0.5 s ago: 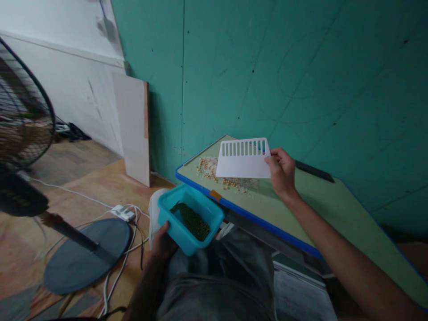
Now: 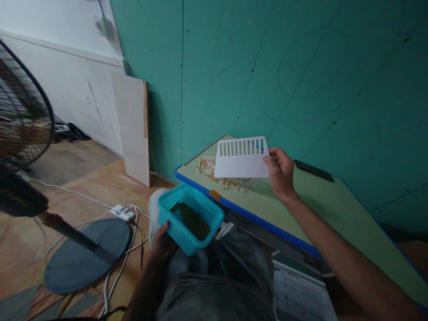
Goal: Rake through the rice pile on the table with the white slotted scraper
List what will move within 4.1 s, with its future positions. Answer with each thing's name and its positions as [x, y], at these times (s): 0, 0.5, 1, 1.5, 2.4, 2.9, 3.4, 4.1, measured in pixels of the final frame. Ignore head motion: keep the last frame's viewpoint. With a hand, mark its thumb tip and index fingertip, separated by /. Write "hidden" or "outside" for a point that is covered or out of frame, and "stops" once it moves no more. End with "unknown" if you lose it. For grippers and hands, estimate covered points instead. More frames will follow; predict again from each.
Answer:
white slotted scraper: [242, 158] [240, 160] [241, 162] [238, 164] [236, 162] [233, 164] [241, 163] [250, 161]
right hand: [264, 157]/[264, 158] [261, 158]/[261, 159] [263, 159]/[263, 159] [261, 159]/[260, 159] [258, 159]/[258, 160] [256, 160]/[255, 161] [264, 158]/[262, 158] [272, 154]/[271, 155]

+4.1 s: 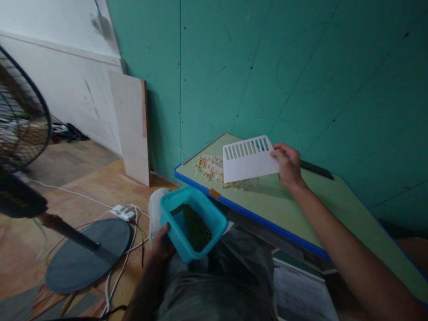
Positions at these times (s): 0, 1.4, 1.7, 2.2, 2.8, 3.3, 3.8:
white slotted scraper: [249, 160] [253, 152] [294, 150] [282, 156] [244, 157] [244, 159] [240, 161]
right hand: [271, 152]/[271, 153] [269, 150]/[275, 149] [307, 134]/[307, 137] [282, 153]/[284, 149] [248, 157]/[249, 153] [248, 157]/[249, 156] [244, 160]/[245, 158]

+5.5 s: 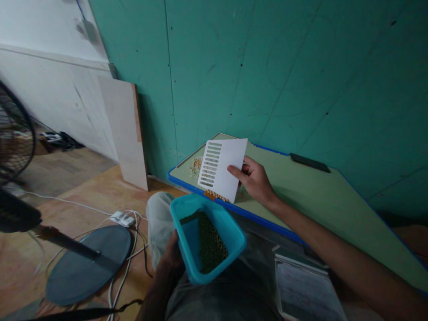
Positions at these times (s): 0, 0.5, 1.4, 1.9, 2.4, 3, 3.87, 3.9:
white slotted scraper: [223, 168] [222, 168] [230, 166] [233, 165] [291, 179] [256, 163] [214, 149] [214, 149]
teal plastic tub of green beans: [207, 238] [205, 237] [203, 235] [221, 242] [231, 249] [227, 245] [190, 224] [190, 224]
right hand: [227, 167]/[230, 164] [227, 169]/[228, 163] [236, 164]/[239, 158] [239, 162]/[241, 154] [296, 177]/[299, 165] [262, 160]/[266, 156] [217, 147]/[222, 145] [216, 147]/[221, 145]

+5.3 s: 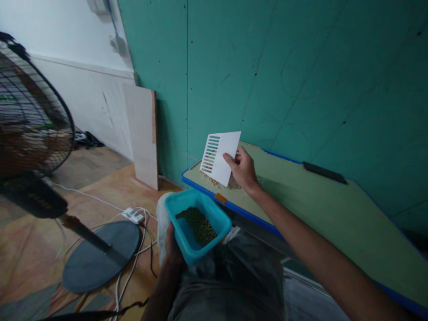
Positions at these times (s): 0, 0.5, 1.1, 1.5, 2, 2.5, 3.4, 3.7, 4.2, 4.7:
white slotted scraper: [220, 157] [218, 158] [215, 159] [215, 158] [209, 158] [210, 158] [210, 158] [209, 160] [209, 160] [207, 152]
teal plastic tub of green beans: [197, 225] [197, 225] [195, 224] [194, 224] [196, 224] [196, 224] [195, 224] [184, 216] [188, 212] [189, 213]
left hand: [176, 221]/[186, 215] [175, 221]/[186, 214] [175, 221]/[182, 215] [174, 220]/[183, 214] [176, 220]/[183, 216] [175, 220]/[182, 216] [174, 220]/[179, 217] [159, 216]/[172, 206] [161, 210]/[174, 201] [161, 213]/[173, 205]
right hand: [223, 154]/[228, 154] [220, 156]/[225, 155] [218, 157]/[224, 157] [219, 156]/[225, 157] [213, 155]/[218, 155] [212, 156]/[218, 156] [213, 156]/[218, 156] [211, 157]/[217, 157] [211, 157]/[217, 157] [208, 149]/[213, 148]

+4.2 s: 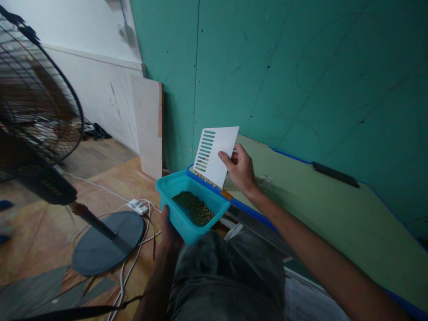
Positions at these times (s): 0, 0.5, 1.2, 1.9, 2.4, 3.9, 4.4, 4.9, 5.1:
white slotted scraper: [216, 155] [215, 147] [206, 141] [198, 146] [195, 146] [227, 152] [251, 148] [237, 152] [235, 152]
teal plastic tub of green beans: [192, 207] [193, 207] [195, 209] [194, 209] [194, 211] [203, 220] [198, 219] [200, 220] [201, 219]
left hand: [166, 203]/[179, 195] [166, 206]/[178, 199] [169, 208]/[179, 200] [168, 207]/[179, 200] [169, 209]/[177, 203] [181, 217]/[189, 211] [178, 216]/[185, 209] [179, 217]/[189, 210] [180, 217]/[189, 210]
right hand: [219, 153]/[224, 153] [216, 144]/[221, 143] [207, 141]/[212, 141] [199, 145]/[205, 144] [198, 145]/[205, 144] [232, 151]/[237, 150] [255, 147]/[261, 147] [242, 152]/[246, 152] [239, 154]/[244, 154]

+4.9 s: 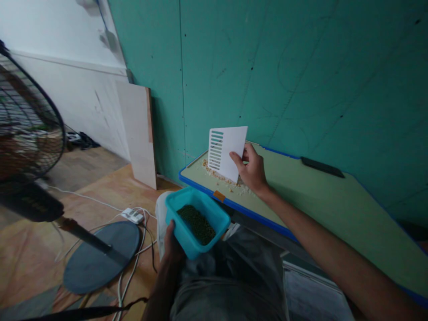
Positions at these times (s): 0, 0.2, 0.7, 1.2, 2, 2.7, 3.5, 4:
white slotted scraper: [227, 152] [224, 153] [219, 155] [212, 158] [209, 161] [211, 162] [213, 162] [224, 155]
left hand: [175, 222]/[184, 215] [176, 222]/[185, 214] [176, 222]/[184, 214] [176, 222]/[186, 214] [176, 221]/[187, 214] [181, 225]/[189, 220] [181, 224]/[188, 224] [181, 223]/[188, 217]
right hand: [231, 153]/[235, 152] [229, 155]/[233, 154] [224, 158]/[229, 158] [219, 163]/[223, 160] [216, 166]/[220, 162] [217, 167]/[222, 163] [216, 166]/[223, 163] [227, 156]/[233, 155]

